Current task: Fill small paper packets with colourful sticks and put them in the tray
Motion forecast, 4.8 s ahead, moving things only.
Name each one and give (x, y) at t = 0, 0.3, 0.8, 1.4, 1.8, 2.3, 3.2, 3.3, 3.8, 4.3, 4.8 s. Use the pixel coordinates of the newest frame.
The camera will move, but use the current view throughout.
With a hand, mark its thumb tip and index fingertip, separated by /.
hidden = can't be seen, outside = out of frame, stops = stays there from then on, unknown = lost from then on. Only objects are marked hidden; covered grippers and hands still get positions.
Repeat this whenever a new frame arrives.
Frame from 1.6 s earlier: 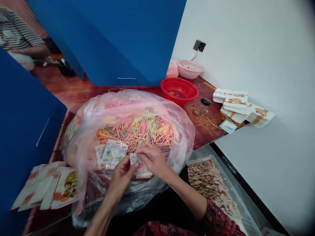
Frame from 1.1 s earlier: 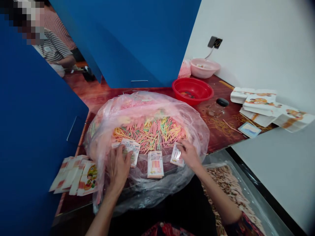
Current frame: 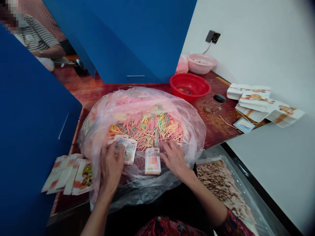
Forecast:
small printed packet: (173, 156) (174, 155) (166, 156) (153, 161) (155, 163) stops
small printed packet: hidden hidden hidden (120, 146) (150, 155) (150, 155) (140, 150) (138, 147) (162, 129) (141, 138) (147, 145)
bunch of colourful sticks: hidden hidden hidden hidden hidden hidden (171, 119) (175, 117) (162, 145) (166, 143) (168, 128)
left hand: (124, 147)/(119, 142) (136, 155)/(134, 151) (117, 144)/(114, 139) (120, 144)/(119, 143) (150, 150)/(149, 151) (148, 151)/(148, 158) (138, 147)/(138, 151) (137, 146)/(137, 151) (163, 125)/(165, 129) (141, 139)/(141, 140) (144, 144)/(145, 142)
right hand: (160, 153)/(160, 143) (177, 148)/(176, 141) (169, 146)/(170, 149) (148, 146)/(148, 140) (150, 148)/(157, 153) (155, 146)/(158, 153) (174, 122)/(170, 122) (172, 120)/(171, 123) (155, 137)/(159, 139) (167, 143)/(164, 143) (168, 131)/(166, 131)

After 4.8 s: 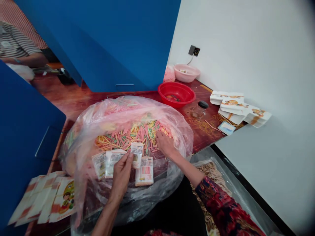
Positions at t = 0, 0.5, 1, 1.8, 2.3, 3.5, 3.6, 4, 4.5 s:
small printed packet: (136, 155) (142, 158) (143, 161) (135, 158) (141, 171) (147, 173) stops
small printed packet: hidden hidden hidden hidden hidden (132, 168) (134, 168) (132, 160) (133, 161)
bunch of colourful sticks: (158, 135) (154, 143) (146, 144) (139, 160) (143, 173) hidden hidden hidden hidden
left hand: (133, 154)/(135, 152) (141, 157)/(142, 155) (143, 159)/(145, 159) (139, 159)/(139, 153) (115, 162)/(111, 157) (132, 165)/(132, 167) (134, 162)/(134, 167) (128, 158)/(129, 163) (130, 158)/(130, 164)
right hand: (158, 138)/(156, 138) (151, 133)/(156, 135) (146, 135)/(145, 140) (139, 149)/(138, 152) (143, 154)/(146, 156) (131, 157)/(136, 162) (134, 155)/(141, 162) (169, 142)/(165, 142) (165, 141)/(161, 141)

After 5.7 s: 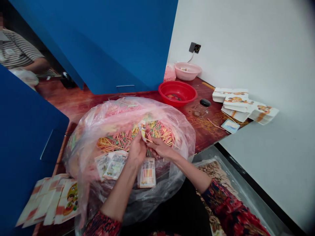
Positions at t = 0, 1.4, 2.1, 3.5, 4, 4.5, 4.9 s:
small printed packet: (144, 131) (134, 137) (129, 146) (126, 149) (128, 152) (138, 156) (145, 160)
bunch of colourful sticks: (150, 139) (142, 139) (152, 140) hidden (156, 141) (157, 150) (149, 144)
left hand: (142, 131)/(146, 130) (136, 140)/(137, 134) (126, 147)/(130, 144) (125, 151)/(128, 147) (124, 153)/(126, 151) (136, 155)/(137, 155) (141, 158)/(143, 159)
right hand: (145, 145)/(151, 147) (139, 140)/(141, 139) (153, 136)/(154, 138) unknown

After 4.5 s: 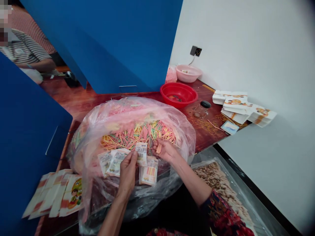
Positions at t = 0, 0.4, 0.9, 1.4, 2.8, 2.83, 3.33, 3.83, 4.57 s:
small printed packet: (141, 153) (147, 158) (144, 160) (140, 155) (148, 173) (148, 173) (154, 173) stops
small printed packet: hidden hidden hidden hidden (110, 157) (112, 158) (140, 164) (138, 157) (133, 148)
bunch of colourful sticks: (159, 148) (152, 141) (143, 146) (140, 159) hidden hidden hidden hidden hidden
left hand: (139, 152)/(139, 153) (144, 155)/(145, 157) (141, 154)/(143, 152) (137, 152)/(136, 149) (114, 159)/(114, 158) (116, 160)/(116, 158) (140, 159)/(138, 161) (134, 155)/(135, 159) (131, 148)/(132, 150)
right hand: (155, 139)/(159, 140) (152, 131)/(152, 134) (143, 142)/(143, 146) (142, 149)/(140, 141) (144, 158)/(142, 154) (142, 158)/(141, 153) (141, 152)/(149, 161) (156, 138)/(162, 135) unknown

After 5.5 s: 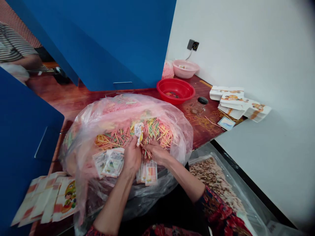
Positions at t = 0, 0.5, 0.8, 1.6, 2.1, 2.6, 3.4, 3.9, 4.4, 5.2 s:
small printed packet: (138, 133) (138, 136) (132, 139) (133, 149) (146, 155) (146, 156) (141, 152) (138, 151) (140, 152) (152, 172)
bunch of colourful sticks: (147, 151) (153, 149) (161, 149) (167, 151) (155, 138) (150, 145) (142, 155) (139, 155) (140, 154) hidden
left hand: (139, 134)/(142, 135) (137, 137)/(137, 138) (130, 141)/(132, 141) (133, 149)/(131, 150) (142, 155)/(142, 156) (143, 156)/(143, 157) (140, 152)/(140, 150) (136, 152)/(136, 149) (136, 152)/(136, 149) (114, 159)/(109, 156)
right hand: (140, 147)/(143, 149) (151, 146)/(152, 146) (160, 150)/(160, 150) (163, 142)/(167, 142) (157, 128)/(158, 128) unknown

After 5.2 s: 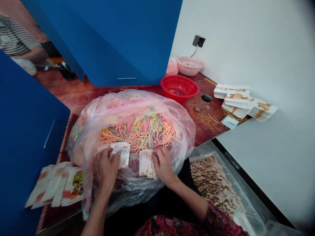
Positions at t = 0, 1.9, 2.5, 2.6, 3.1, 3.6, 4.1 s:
small printed packet: hidden (140, 125) (134, 121) (136, 122) (135, 129) (136, 135) (133, 136)
bunch of colourful sticks: hidden (149, 135) (159, 123) (162, 125) (157, 133) (146, 141) (153, 139)
left hand: (118, 152)/(113, 150) (138, 121)/(142, 123) (131, 118)/(134, 120) (134, 120)/(136, 121) (132, 127)/(136, 129) (134, 131)/(139, 133) (131, 134)/(131, 135)
right hand: (155, 155)/(152, 155) (145, 138)/(149, 137) (157, 129)/(160, 131) (157, 129)/(159, 131) (154, 134)/(152, 129) (146, 130)/(147, 131) (151, 129)/(154, 131)

